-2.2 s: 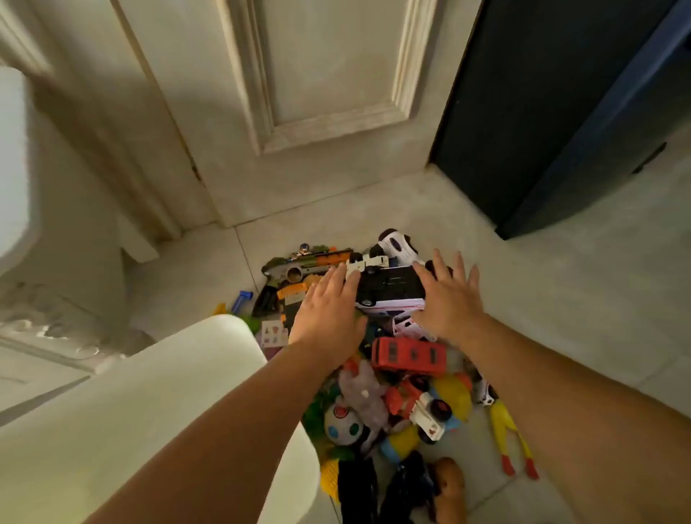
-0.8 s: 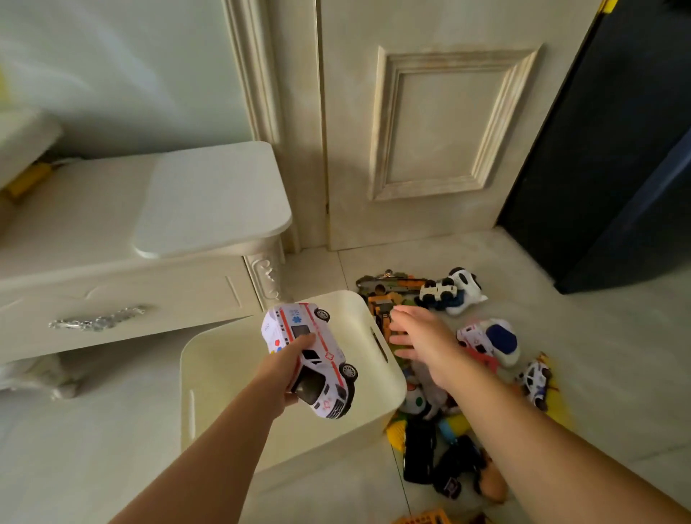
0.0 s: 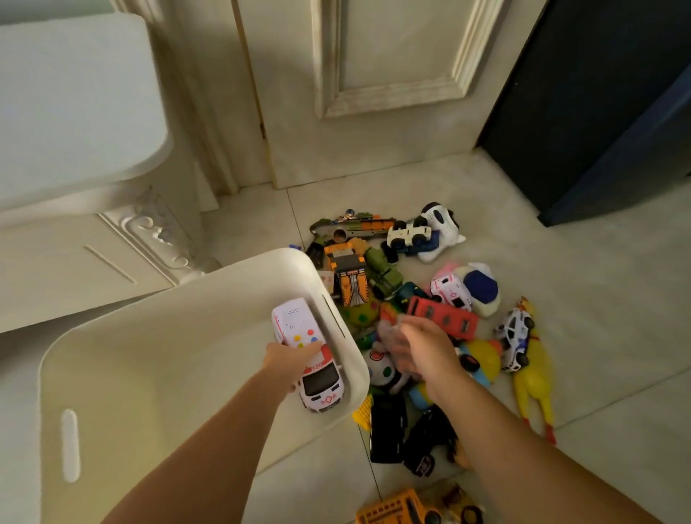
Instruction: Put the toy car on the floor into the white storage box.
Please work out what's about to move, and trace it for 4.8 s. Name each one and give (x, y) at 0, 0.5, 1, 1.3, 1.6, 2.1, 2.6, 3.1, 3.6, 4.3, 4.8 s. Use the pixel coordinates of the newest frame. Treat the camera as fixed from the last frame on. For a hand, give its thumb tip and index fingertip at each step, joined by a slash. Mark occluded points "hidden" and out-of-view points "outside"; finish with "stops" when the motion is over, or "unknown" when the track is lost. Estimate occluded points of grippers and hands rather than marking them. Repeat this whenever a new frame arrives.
orange and black toy carrier truck: (349, 272) (342, 265) (348, 271) (347, 267) (350, 261) (241, 288) (206, 362) (219, 351) stops
orange toy school bus: (390, 510) (390, 510) (390, 510) (390, 510) (390, 510) (390, 510) (390, 510) (390, 510) (390, 510) (410, 516) (405, 519)
yellow and cream toy construction truck: (453, 508) (453, 508) (453, 508) (453, 508) (453, 508) (453, 508) (453, 508) (453, 508) (453, 508) outside (455, 520)
left hand: (318, 344)/(292, 350) (285, 314)/(273, 296) (270, 338)/(258, 318) (272, 343)/(259, 324) (279, 321)/(267, 303) (207, 311)/(226, 307) (196, 350)/(191, 369) (238, 334)/(240, 342) (438, 418)/(448, 386) outside/(391, 492) outside/(411, 504)
right hand: (399, 325)/(392, 321) (342, 289)/(349, 251) (348, 303)/(366, 301) (357, 283)/(376, 284) (373, 270)/(365, 272) (273, 274)/(261, 275) (267, 290)/(263, 272) (337, 270)/(328, 256) (446, 379)/(433, 370) (445, 503)/(454, 491) (456, 516)/(433, 496)

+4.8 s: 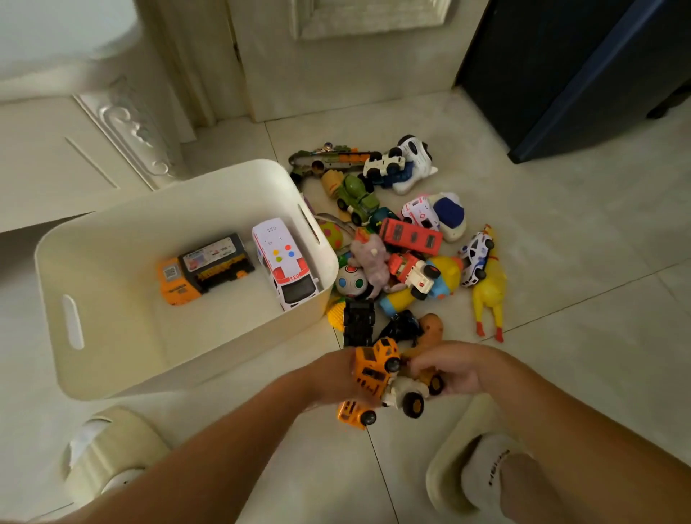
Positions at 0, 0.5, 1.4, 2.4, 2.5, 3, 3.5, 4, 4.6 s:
orange toy school bus: (369, 381) (209, 272) (245, 290) (240, 302) stops
yellow and cream toy construction truck: (412, 390) (291, 281) (256, 328) stops
black and green toy truck: (358, 322) (358, 322) (358, 322) (358, 322) (358, 322) (359, 317) (374, 325) (347, 304) (181, 326)
black toy motorcycle: (401, 327) (401, 327) (401, 327) (401, 327) (401, 327) (392, 338) (399, 341) (414, 293) (243, 248)
left hand: (379, 406)/(375, 373) (208, 282)/(216, 255) (249, 305)/(237, 288) (280, 200)/(294, 190) (334, 204)/(347, 195) (374, 325)/(342, 292) (384, 326)/(366, 301) (325, 288)/(325, 258) (171, 304)/(170, 290)
right hand: (411, 379)/(394, 369) (278, 266)/(274, 269) (257, 315)/(269, 305) (373, 194)/(360, 188) (405, 225)/(395, 225) (404, 331)/(399, 301) (410, 328)/(401, 315) (386, 257)/(380, 259) (228, 216)/(235, 225)

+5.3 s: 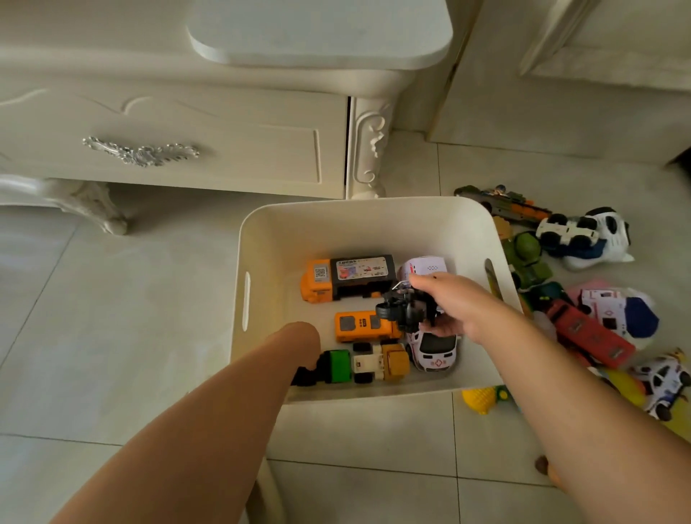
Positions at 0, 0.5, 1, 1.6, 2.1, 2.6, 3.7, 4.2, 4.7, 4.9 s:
black toy motorcycle: (408, 307) (322, 355) (307, 332) (286, 326) stops
red toy double-decker bus: (591, 334) (591, 334) (591, 334) (591, 334) (591, 334) (591, 334) (616, 335) (673, 249) (302, 295) (286, 297)
red and cream toy truck: (581, 379) (581, 379) (581, 379) (581, 379) (581, 379) (589, 387) (584, 392) (544, 293) (283, 208) (278, 212)
left hand: (316, 346)/(305, 348) (300, 306)/(298, 310) (295, 312)/(298, 315) (406, 248)/(436, 243) (593, 344)/(617, 340) (576, 378)/(563, 389) (599, 390)/(578, 359) (531, 296)/(535, 250) (287, 215)/(283, 173) (281, 217)/(276, 175)
right hand: (406, 277)/(407, 293) (334, 328)/(352, 343) (326, 339)/(333, 345) (500, 248)/(483, 233) (622, 376)/(614, 366) (602, 387)/(602, 381) (584, 342)/(615, 328) (615, 222)/(576, 221) (315, 315)/(308, 279) (300, 320)/(300, 283)

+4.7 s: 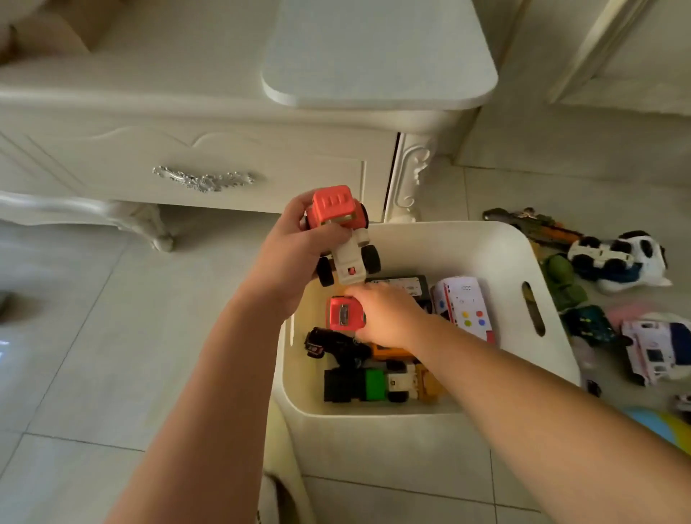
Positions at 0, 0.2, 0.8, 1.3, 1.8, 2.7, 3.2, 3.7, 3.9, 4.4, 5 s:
red toy double-decker bus: (348, 313) (331, 316) (332, 317) stops
red and cream toy truck: (341, 233) (335, 236) (334, 245) (381, 293) (419, 360) (408, 312) (405, 307) (399, 317) (400, 317) (392, 314) (392, 314)
small white toy ambulance: (653, 350) (653, 350) (653, 350) (653, 350) (653, 350) (653, 350) (653, 350) (653, 350) (653, 350) (653, 350) (643, 336)
left hand: (345, 240)/(338, 200) (338, 241)/(330, 202) (338, 249)/(331, 213) (371, 299)/(372, 282) (371, 317)/(382, 304) (389, 351)/(391, 356) (403, 329)/(387, 347) (394, 317)/(385, 327) (391, 317)/(387, 324) (586, 259)/(602, 261) (650, 337)/(643, 317)
right hand: (355, 333)/(348, 298) (338, 337)/(338, 301) (344, 321)/(347, 304) (383, 300)/(375, 278) (418, 335)/(403, 315) (411, 313)/(418, 297) (407, 305)/(425, 290) (415, 303)/(413, 297) (424, 317)/(413, 294) (639, 276)/(624, 260) (626, 352)/(659, 330)

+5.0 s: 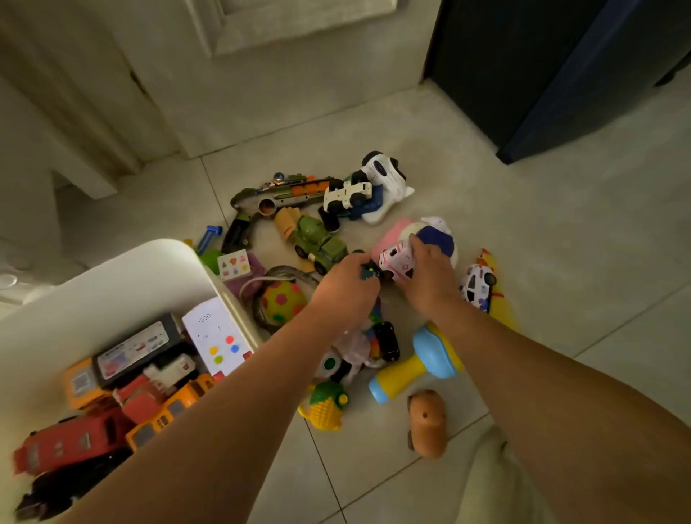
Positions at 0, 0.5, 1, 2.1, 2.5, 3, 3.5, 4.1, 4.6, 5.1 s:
small white toy ambulance: (397, 258) (350, 280) (355, 279) outside outside (34, 460) (46, 499) (49, 503) stops
white toy police car: (478, 286) (478, 286) (472, 280) (112, 466) (121, 518) (138, 507) stops
teal toy vehicle with colored beads: (370, 270) (370, 270) (370, 270) (370, 270) (370, 270) (370, 270) (370, 270) (370, 270) (370, 270) (359, 262)
left hand: (373, 273)/(370, 252) (375, 244)/(346, 253) (367, 242)/(358, 258) outside outside outside outside (37, 344)/(72, 323) (293, 251)/(300, 232) (284, 241)/(289, 235)
right hand: (396, 279)/(412, 243) (384, 262)/(374, 253) (467, 293)/(479, 263) (53, 516)/(39, 478) outside/(56, 517) (11, 446)/(29, 450) outside/(36, 483) (132, 289)/(99, 282) (376, 280)/(371, 263) (347, 268)/(365, 249)

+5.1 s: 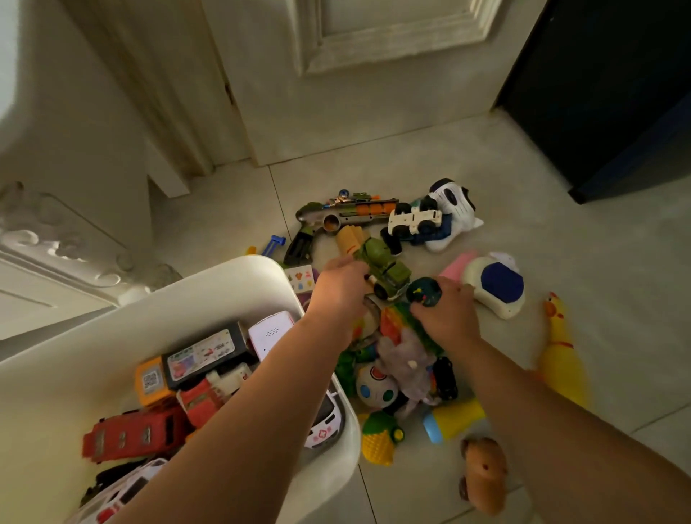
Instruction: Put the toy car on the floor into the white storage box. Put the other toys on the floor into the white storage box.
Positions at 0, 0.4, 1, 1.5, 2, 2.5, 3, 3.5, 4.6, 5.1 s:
teal toy vehicle with colored beads: (423, 292) (377, 290) (371, 274) (69, 369) (115, 403) (246, 414) (313, 431) stops
green toy tanker truck: (381, 267) (381, 267) (389, 233) (207, 361) (209, 514) (207, 521) (233, 502) (234, 498) (274, 430) hidden
blue and cream toy truck: (417, 223) (417, 223) (417, 223) (417, 223) (417, 223) (417, 223) (417, 223) (417, 223) (409, 223) (382, 226)
left hand: (364, 268)/(365, 260) (378, 251)/(361, 258) (357, 230)/(366, 241) (8, 333)/(60, 342) (68, 381)/(102, 389) (210, 381)/(237, 391) (238, 440)/(256, 421) (241, 468)/(265, 431) (383, 236)/(384, 223) (397, 217)/(366, 214)
right hand: (412, 297)/(430, 280) (392, 253)/(387, 254) (394, 255)/(393, 245) (247, 361)/(245, 307) (247, 493)/(225, 455) (207, 450)/(216, 395) (317, 435)/(286, 414) (318, 436)/(300, 414) (427, 240)/(420, 200) (398, 220)/(386, 233)

